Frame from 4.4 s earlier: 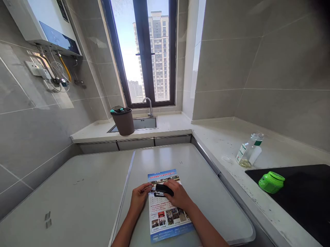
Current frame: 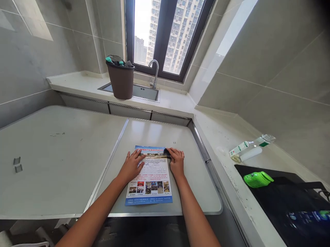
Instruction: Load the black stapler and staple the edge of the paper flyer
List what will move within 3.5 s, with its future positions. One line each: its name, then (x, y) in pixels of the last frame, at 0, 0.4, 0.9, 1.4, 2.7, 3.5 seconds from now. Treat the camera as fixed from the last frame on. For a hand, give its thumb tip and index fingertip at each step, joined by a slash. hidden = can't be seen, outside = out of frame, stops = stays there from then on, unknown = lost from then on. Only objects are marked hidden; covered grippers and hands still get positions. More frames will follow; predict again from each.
black stapler: (168, 153) (168, 153) (167, 154) (169, 153) (163, 156) (175, 172)
left hand: (143, 162)/(147, 155) (143, 162)/(147, 155) (143, 162)/(147, 156) (143, 162)/(147, 156) (141, 158)/(145, 154) (131, 153)/(133, 152)
right hand: (174, 157)/(167, 149) (174, 158)/(166, 150) (174, 158)/(166, 150) (172, 161)/(163, 150) (168, 161)/(165, 152) (176, 174)/(175, 165)

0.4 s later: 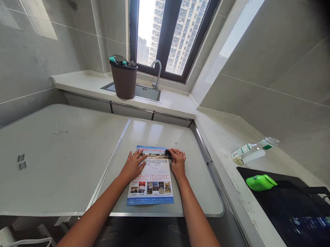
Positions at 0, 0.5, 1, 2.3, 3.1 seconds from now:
black stapler: (169, 154) (169, 154) (171, 153) (165, 157) (176, 173)
left hand: (144, 162)/(148, 155) (144, 162)/(148, 156) (144, 162)/(148, 156) (142, 158)/(146, 154) (132, 153)/(135, 151)
right hand: (175, 158)/(168, 150) (175, 159)/(167, 150) (173, 161)/(164, 150) (169, 161)/(167, 152) (177, 175)/(176, 165)

